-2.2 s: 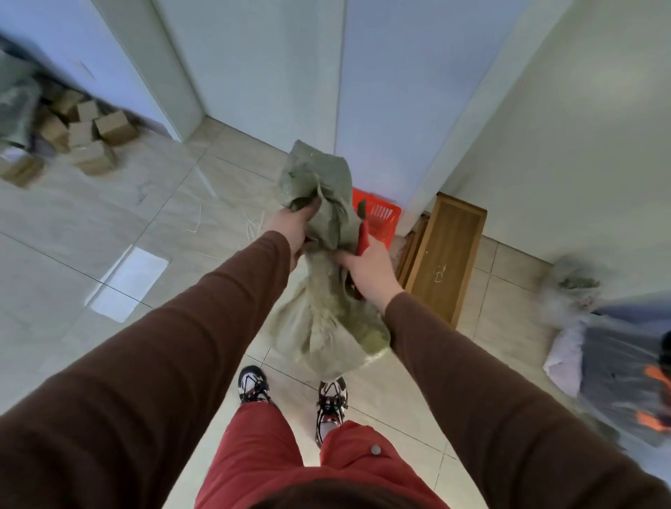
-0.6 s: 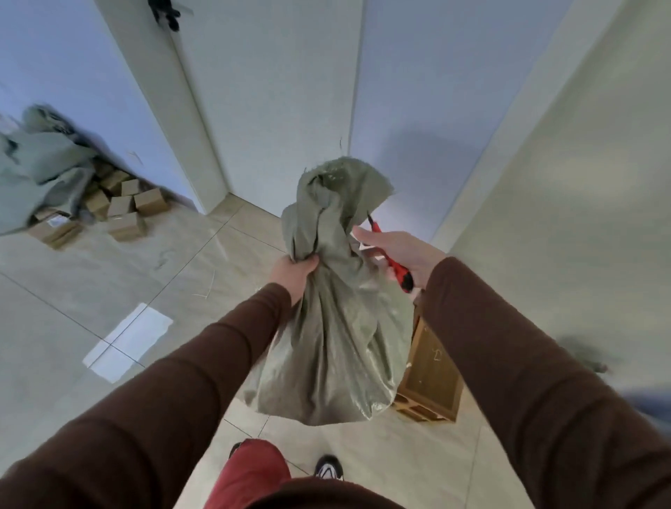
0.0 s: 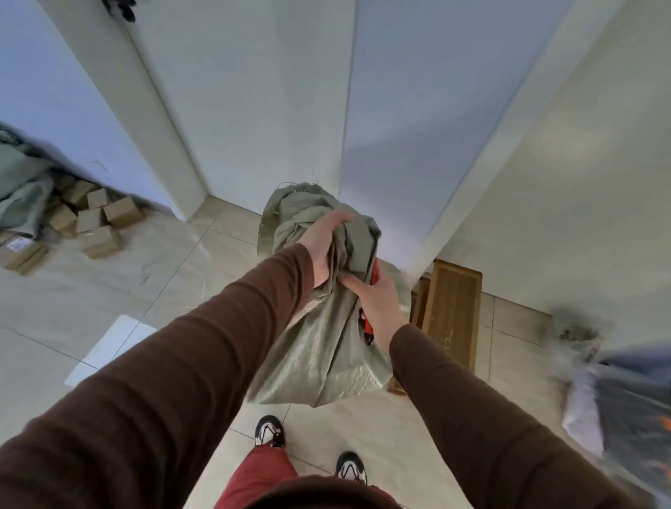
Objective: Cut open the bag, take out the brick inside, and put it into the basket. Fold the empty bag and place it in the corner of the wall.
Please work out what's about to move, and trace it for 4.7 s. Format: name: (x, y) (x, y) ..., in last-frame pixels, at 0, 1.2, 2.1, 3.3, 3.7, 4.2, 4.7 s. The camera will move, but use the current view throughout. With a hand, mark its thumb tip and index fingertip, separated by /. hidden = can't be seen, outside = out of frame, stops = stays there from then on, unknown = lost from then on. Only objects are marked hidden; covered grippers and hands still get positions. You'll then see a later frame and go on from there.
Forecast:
gray-green woven bag: (320, 304) (323, 267) (353, 248) (360, 208) (371, 205) (354, 253) (348, 260)
red utility knife: (371, 299) hidden (396, 265) (358, 332) (339, 337) (381, 265) (377, 239)
left hand: (354, 221)/(365, 232) (334, 230)/(336, 228) (326, 212)/(328, 218) (355, 147)/(357, 147) (365, 114)/(369, 115) (338, 219)/(339, 222) (320, 236)/(326, 247)
right hand: (337, 274)/(347, 260) (323, 249)/(339, 231) (371, 234)/(375, 237) (344, 313)/(351, 317) (330, 318)/(334, 318) (366, 268)/(390, 250) (363, 241)/(364, 242)

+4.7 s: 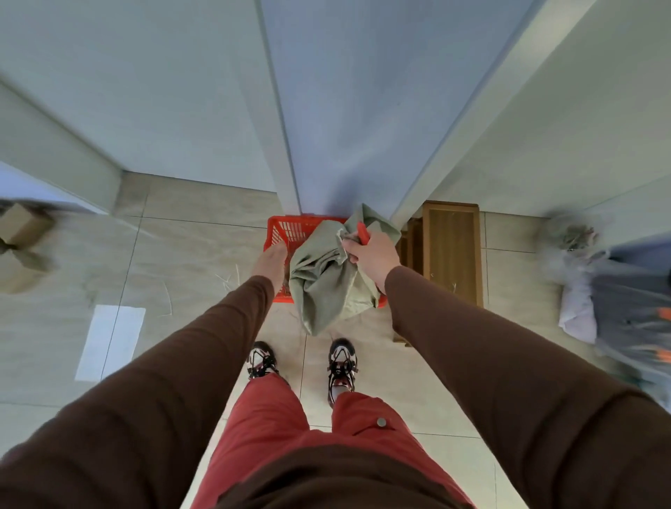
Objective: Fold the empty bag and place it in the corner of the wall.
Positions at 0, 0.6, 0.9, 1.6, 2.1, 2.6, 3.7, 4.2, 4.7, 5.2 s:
gray-green woven bag: (330, 273) (340, 271) (341, 254) (345, 232) (358, 209) (358, 178) (369, 155) (374, 145) (345, 230) (345, 274)
red utility knife: (363, 234) (368, 206) (365, 181) (382, 138) (402, 91) outside outside outside (446, 35) (428, 92)
left hand: (284, 247)/(297, 259) (325, 234)/(330, 239) (308, 209)/(311, 218) (311, 171)/(313, 174) (327, 149)/(336, 164) (310, 89)/(319, 119) (434, 42)/outside outside outside (393, 156)/outside
right hand: (344, 241)/(346, 244) (349, 209)/(350, 215) (343, 183)/(345, 195) (355, 130)/(357, 144) (374, 59)/(377, 81) outside outside outside (360, 17)/outside (353, 29)/(379, 70)

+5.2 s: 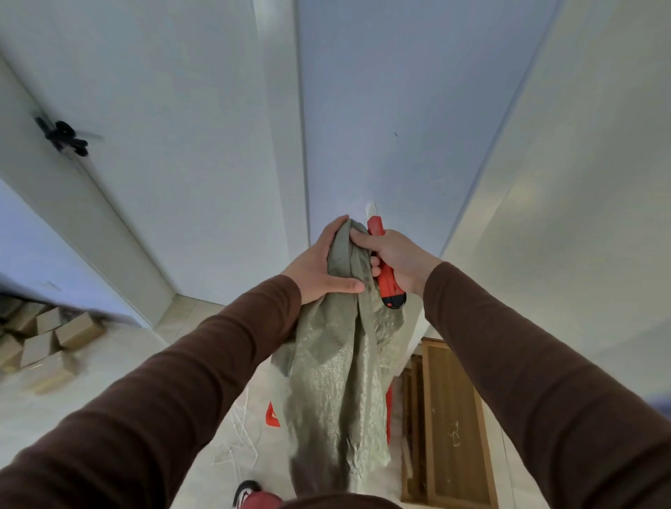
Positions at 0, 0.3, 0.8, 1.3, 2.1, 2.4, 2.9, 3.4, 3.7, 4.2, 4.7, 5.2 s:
gray-green woven bag: (338, 357) (337, 358) (332, 356) (339, 360) (333, 361) (338, 360) (324, 348) (325, 349) (332, 357) (327, 362) (339, 359) (336, 365)
red utility knife: (384, 260) (389, 261) (371, 291) (378, 288) (369, 307) (376, 304) (377, 309) (374, 308) (377, 311) (386, 310) (387, 317) (385, 341)
left hand: (366, 288)/(350, 217) (354, 276)/(344, 257) (343, 247)/(339, 263) (354, 321)/(339, 243) (339, 266)/(334, 281) (351, 278)/(325, 255) (342, 307)/(328, 273) (345, 275)/(327, 273) (352, 319)/(326, 254) (339, 302)/(315, 281) (353, 297)/(318, 268) (358, 314)/(331, 269)
right hand: (348, 234)/(360, 250) (351, 238)/(357, 242) (323, 295)/(337, 252) (336, 275)/(343, 273) (326, 302)/(337, 264) (335, 282)/(351, 273) (344, 270)/(343, 296) (333, 296)/(339, 276) (342, 280)/(340, 290) (350, 278)/(358, 272) (344, 293)/(353, 278) (346, 280)/(338, 295)

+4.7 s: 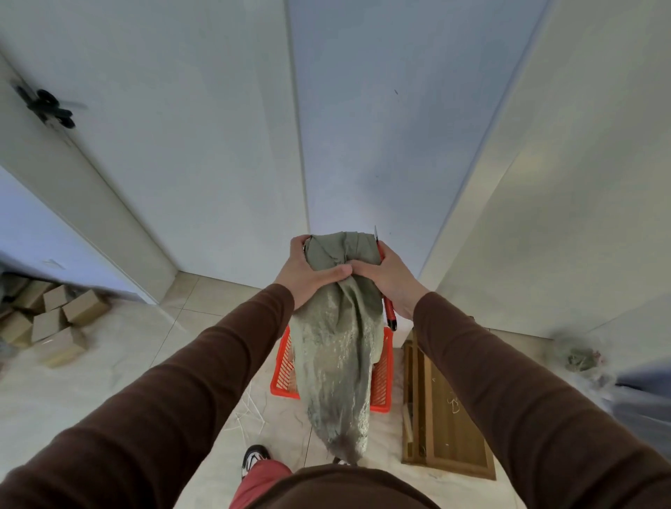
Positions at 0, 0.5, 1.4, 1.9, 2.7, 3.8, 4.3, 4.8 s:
gray-green woven bag: (338, 331) (334, 336) (345, 329) (335, 324) (340, 387) outside outside outside
red utility knife: (386, 289) (384, 313) (392, 299) (395, 319) (394, 378) outside outside outside
left hand: (350, 268)/(315, 239) (356, 286)/(327, 239) (357, 275)/(316, 224) (331, 275)/(302, 235) (347, 360)/(305, 273) outside/(417, 478) outside outside
right hand: (342, 264)/(351, 250) (344, 251)/(335, 267) (351, 248)/(357, 250) (367, 241)/(366, 272) (342, 312)/(344, 309) outside/(487, 507) outside outside

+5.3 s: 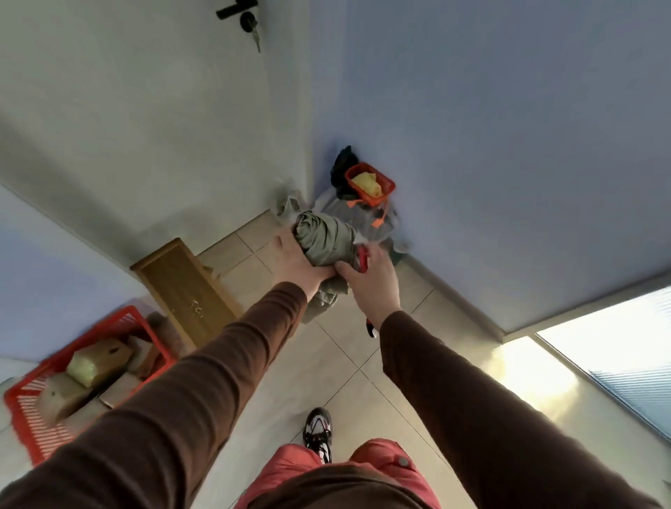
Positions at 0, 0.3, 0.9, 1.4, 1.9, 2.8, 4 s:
gray-green woven bag: (325, 250) (373, 225) (492, 252) (470, 267) (446, 292) (444, 300) (441, 297)
red utility knife: (365, 275) (403, 271) (508, 294) (488, 299) (458, 315) (452, 319) (447, 304)
left hand: (342, 266)/(301, 229) (386, 250)/(356, 200) (469, 238)/(459, 228) (468, 255)/(465, 274) (448, 286)/(435, 287) (437, 300)/(431, 293) (430, 289)/(427, 287)
right hand: (338, 260)/(356, 249) (385, 233)/(391, 240) (496, 244)/(500, 250) (483, 266)/(470, 277) (461, 289)/(451, 302) (449, 307)/(454, 312) (450, 291)/(449, 292)

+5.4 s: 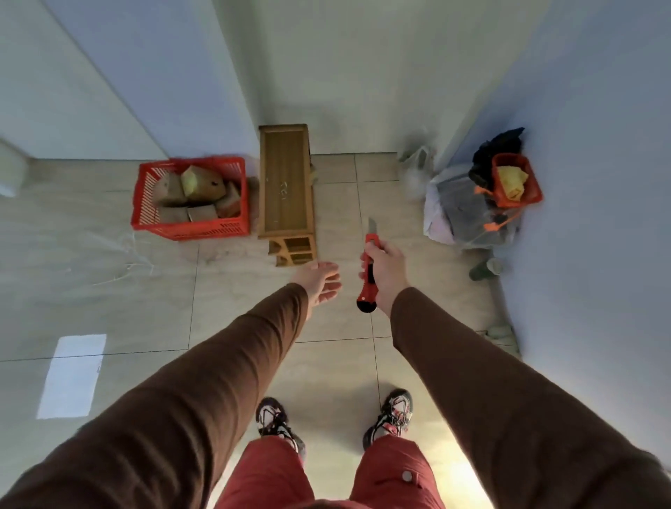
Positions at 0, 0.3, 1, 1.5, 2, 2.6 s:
red utility knife: (370, 268) (293, 259) (247, 204) (250, 190) (268, 199) (278, 210)
left hand: (337, 267)/(338, 269) (268, 263)/(271, 267) (231, 212)/(233, 214) (224, 195)/(229, 197) (243, 203)/(244, 197) (255, 212)/(254, 206)
right hand: (368, 247)/(363, 244) (293, 236)/(290, 235) (259, 193)/(257, 194) (264, 185)/(263, 186) (284, 198)/(286, 199) (292, 210)/(294, 213)

